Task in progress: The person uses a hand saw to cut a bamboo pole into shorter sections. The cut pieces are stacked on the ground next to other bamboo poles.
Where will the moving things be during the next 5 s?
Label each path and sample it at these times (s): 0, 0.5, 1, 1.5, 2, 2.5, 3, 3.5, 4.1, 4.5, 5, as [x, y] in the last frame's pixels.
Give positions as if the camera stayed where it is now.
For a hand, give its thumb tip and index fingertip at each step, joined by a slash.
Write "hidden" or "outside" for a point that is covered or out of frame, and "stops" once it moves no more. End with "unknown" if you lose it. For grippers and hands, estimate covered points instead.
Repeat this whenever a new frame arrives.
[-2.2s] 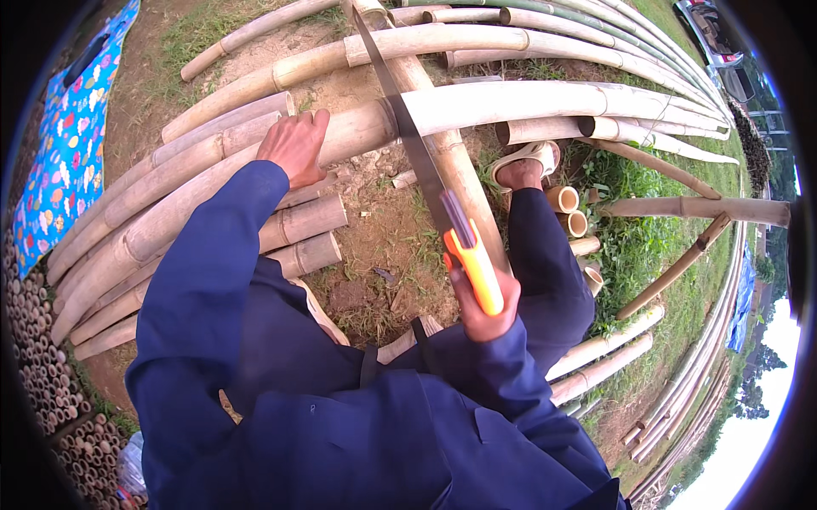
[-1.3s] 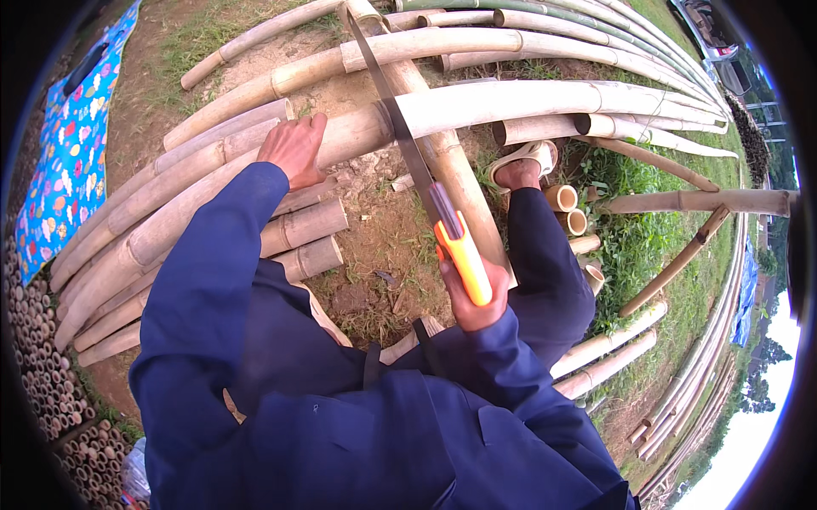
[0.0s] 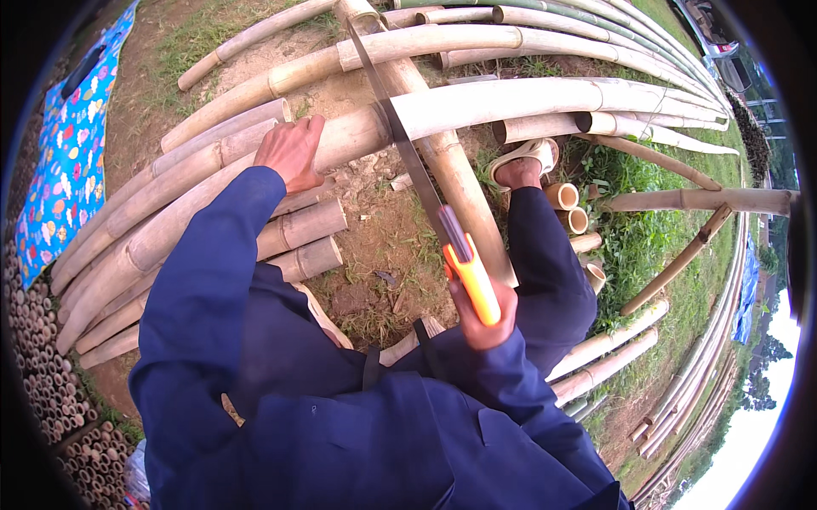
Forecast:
hand saw with orange handle: [435, 210] [416, 164] [414, 166] [413, 186] [431, 233] [446, 266] [454, 272] [437, 228] [404, 176] [399, 172] [404, 169]
left hand: [314, 173]/[310, 133] [313, 170]/[310, 130] [315, 170]/[311, 129] [313, 172]/[309, 133] [302, 174]/[299, 133] [304, 180]/[300, 139] [307, 175]/[306, 133] [310, 167]/[308, 130] [309, 174]/[303, 133] [300, 174]/[298, 99] [307, 187]/[298, 133]
right hand: [453, 288]/[453, 278] [428, 237]/[435, 243] [425, 238]/[430, 237] [427, 268]/[431, 264] [447, 310]/[446, 299] [466, 345]/[466, 327] [470, 345]/[471, 322] [455, 302]/[455, 294] [416, 243]/[419, 241] [393, 249]/[408, 239] [408, 258]/[419, 243]

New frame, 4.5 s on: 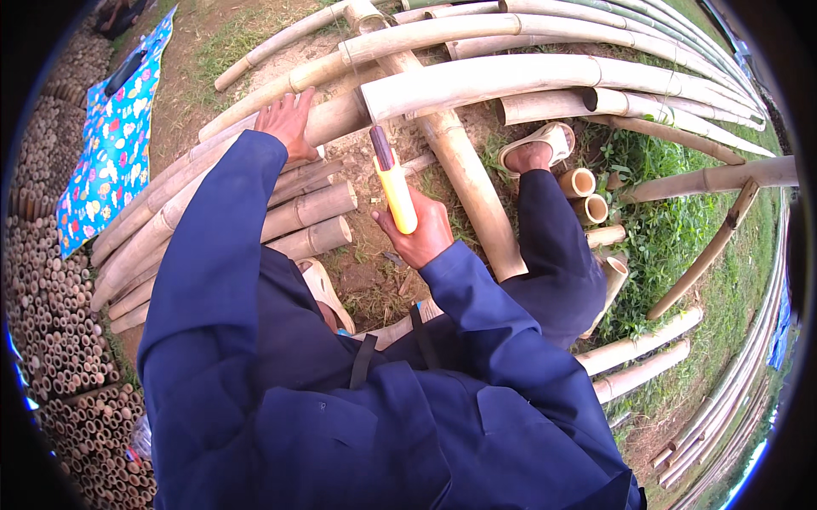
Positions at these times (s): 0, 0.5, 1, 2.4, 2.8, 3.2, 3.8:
hand saw with orange handle: [380, 143] [391, 143] [411, 145] [406, 179] [396, 158] [392, 148] [423, 231]
left hand: [309, 154]/[308, 90] [315, 166]/[311, 120] [331, 163]/[319, 119] [315, 144]/[309, 111] [316, 147]/[310, 116] [323, 148]/[313, 116] [324, 152]/[312, 120]
right hand: [374, 213]/[390, 205] [391, 225]/[404, 211] [415, 227]/[422, 219] [412, 259]/[422, 245] [409, 244]/[417, 242] [397, 221]/[407, 218] [428, 309]/[435, 287]

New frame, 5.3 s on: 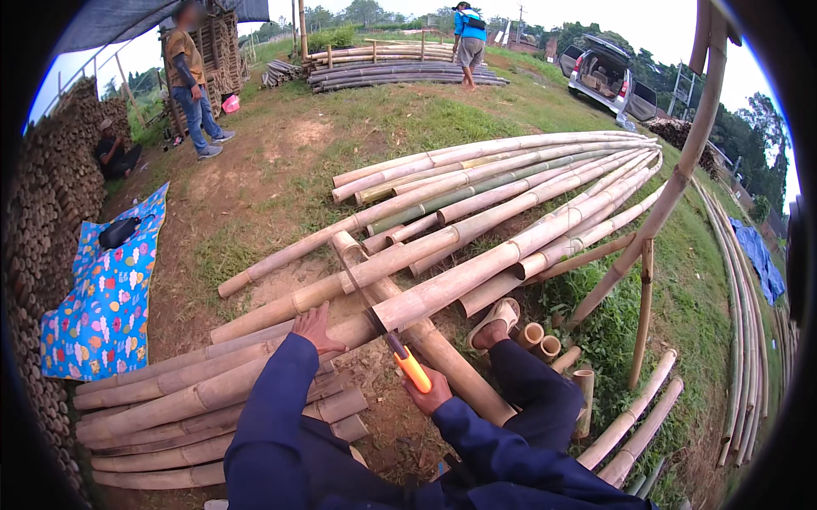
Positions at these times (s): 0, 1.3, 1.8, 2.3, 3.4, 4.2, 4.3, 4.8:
hand saw with orange handle: [388, 331] [395, 336] [399, 338] [384, 333] [434, 404] [392, 350] [391, 341] [389, 342]
left hand: [343, 346]/[323, 305] [485, 215]/[479, 210] [405, 232]/[413, 214] [340, 344]/[318, 318] [335, 363]/[318, 338] stops
right hand: [402, 383]/[406, 370] [415, 377]/[415, 368] [409, 387]/[414, 382] [399, 389]/[410, 383] [454, 450]/[455, 436] [403, 394]/[411, 391] [403, 395]/[410, 391] [401, 390]/[407, 377]

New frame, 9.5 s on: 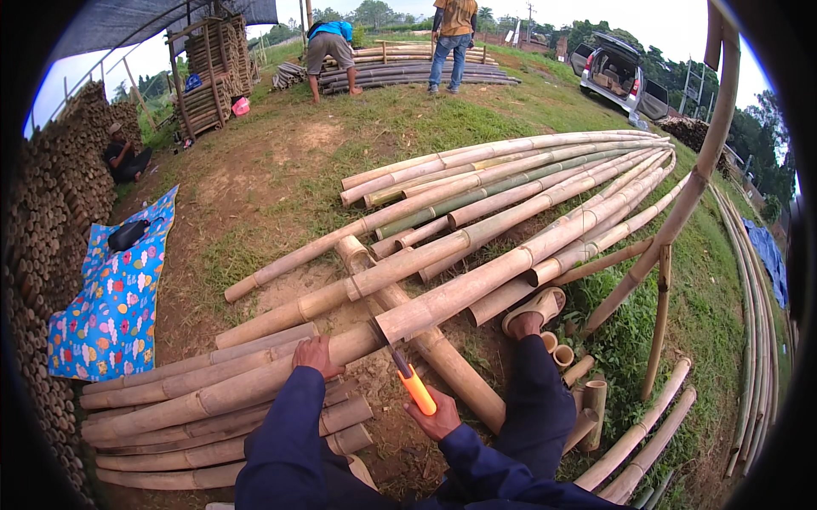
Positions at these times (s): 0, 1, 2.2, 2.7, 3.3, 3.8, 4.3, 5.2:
hand saw with orange handle: [393, 353] [394, 353] [442, 418] [439, 417] [400, 350] [399, 356] [404, 365] [400, 360]
right hand: [405, 405]/[413, 395] [405, 406]/[412, 395] [458, 461]/[459, 448] [450, 457]/[451, 449] [413, 407]/[424, 412] stops

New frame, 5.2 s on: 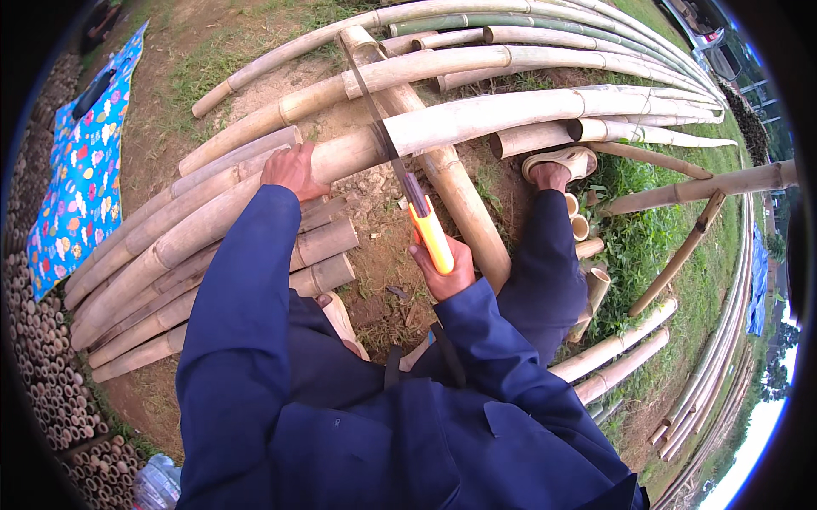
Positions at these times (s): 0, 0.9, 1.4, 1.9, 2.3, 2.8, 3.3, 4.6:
hand saw with orange handle: [406, 182] [407, 194] [420, 221] [438, 259] [420, 220] [438, 258] [448, 278] [438, 259]
right hand: [417, 256]/[427, 263] [421, 268]/[429, 272] [436, 294]/[439, 291] [452, 324]/[453, 316] [435, 293]/[439, 290] [449, 322]/[451, 308] [455, 331]/[457, 329] [449, 320]/[453, 320]

